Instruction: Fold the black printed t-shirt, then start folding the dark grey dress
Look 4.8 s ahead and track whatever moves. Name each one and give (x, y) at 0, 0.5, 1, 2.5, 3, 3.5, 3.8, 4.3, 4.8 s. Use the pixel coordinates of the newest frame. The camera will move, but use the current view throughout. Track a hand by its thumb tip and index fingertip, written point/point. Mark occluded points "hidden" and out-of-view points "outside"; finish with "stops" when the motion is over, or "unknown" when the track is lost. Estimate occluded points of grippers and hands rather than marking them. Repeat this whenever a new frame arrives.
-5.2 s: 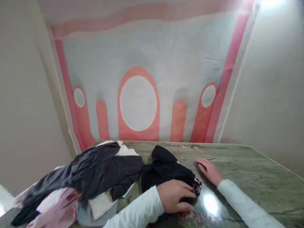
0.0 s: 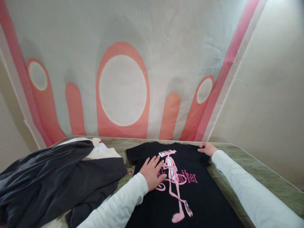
right hand: (199, 150)/(201, 150) (206, 151)/(206, 151) (205, 158)/(207, 160) (198, 164)/(198, 157) (198, 168)/(196, 159) (164, 171)/(161, 159) (178, 155)/(178, 148) (182, 152)/(183, 147) (158, 156)/(155, 150)

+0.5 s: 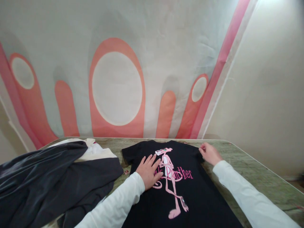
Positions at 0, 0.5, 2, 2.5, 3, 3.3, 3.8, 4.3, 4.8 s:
right hand: (201, 148)/(201, 148) (200, 155)/(202, 157) (193, 161)/(193, 155) (193, 165)/(192, 156) (160, 169)/(157, 157) (174, 153)/(174, 146) (178, 150)/(179, 145) (155, 155)/(152, 149) (146, 151)/(142, 147)

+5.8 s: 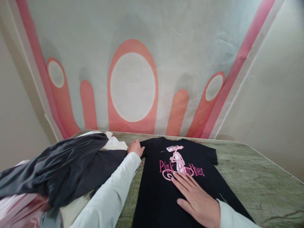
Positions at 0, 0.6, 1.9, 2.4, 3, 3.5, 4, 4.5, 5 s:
left hand: (143, 147)/(139, 140) (141, 141)/(140, 138) (173, 166)/(170, 155) (180, 174)/(180, 161) (165, 160)/(162, 149) (162, 155)/(159, 146) (170, 167)/(168, 156) (162, 179)/(162, 164) (156, 203)/(163, 193)
right hand: (180, 202)/(172, 179) (182, 204)/(173, 181) (212, 163)/(208, 155) (204, 168)/(198, 157) stops

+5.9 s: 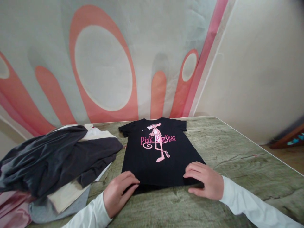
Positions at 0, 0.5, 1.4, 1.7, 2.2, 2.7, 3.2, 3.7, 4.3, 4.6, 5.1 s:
black Pink Panther t-shirt: (161, 151) (161, 151) (166, 163) (165, 161) (173, 155) (173, 155) (172, 153) (172, 153) (176, 153) stops
left hand: (136, 185)/(141, 184) (136, 185)/(141, 183) (108, 180)/(121, 167) (108, 181)/(120, 166) (122, 157)/(126, 149) (123, 158)/(123, 148) (118, 158)/(123, 147) (129, 165)/(124, 168) (131, 162)/(134, 156) (142, 173)/(145, 166) (166, 195)/(168, 192)
right hand: (191, 189)/(186, 179) (188, 182)/(183, 179) unknown

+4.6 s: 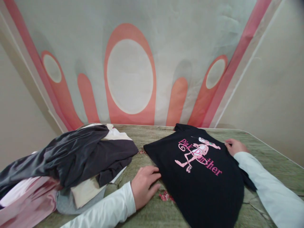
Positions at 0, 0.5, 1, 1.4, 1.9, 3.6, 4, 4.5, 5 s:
left hand: (158, 184)/(162, 177) (188, 221)/(190, 217) (202, 226)/(193, 225) (201, 225)/(194, 222) (197, 223)/(187, 224) (180, 192)/(175, 191) (180, 194)/(177, 190) (179, 188)/(177, 190) (173, 183)/(177, 181)
right hand: (227, 144)/(226, 143) (228, 144)/(226, 140) (227, 144)/(226, 140) (227, 144)/(226, 141) (231, 143)/(229, 140) (254, 159)/(253, 159) (230, 145)/(229, 144) (215, 138)/(216, 140) (204, 163)/(200, 152)

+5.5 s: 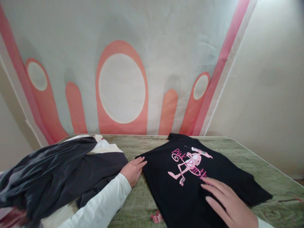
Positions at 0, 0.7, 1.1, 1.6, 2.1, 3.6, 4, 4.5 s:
black Pink Panther t-shirt: (191, 175) (185, 174) (183, 178) (176, 172) (172, 170) (172, 175) (173, 174) (175, 176)
left hand: (140, 169)/(147, 163) (147, 181)/(140, 181) (157, 186)/(158, 170) (158, 201)/(155, 178) (156, 163)/(154, 152) (170, 192)/(171, 168) (201, 223)/(198, 204) (173, 173)/(173, 162)
right hand: (211, 202)/(201, 186) (230, 172)/(228, 163) (218, 178)/(216, 170) (195, 153)/(190, 148) (201, 156)/(199, 150) (199, 150)/(198, 147) (201, 150)/(198, 149) (202, 157)/(198, 153)

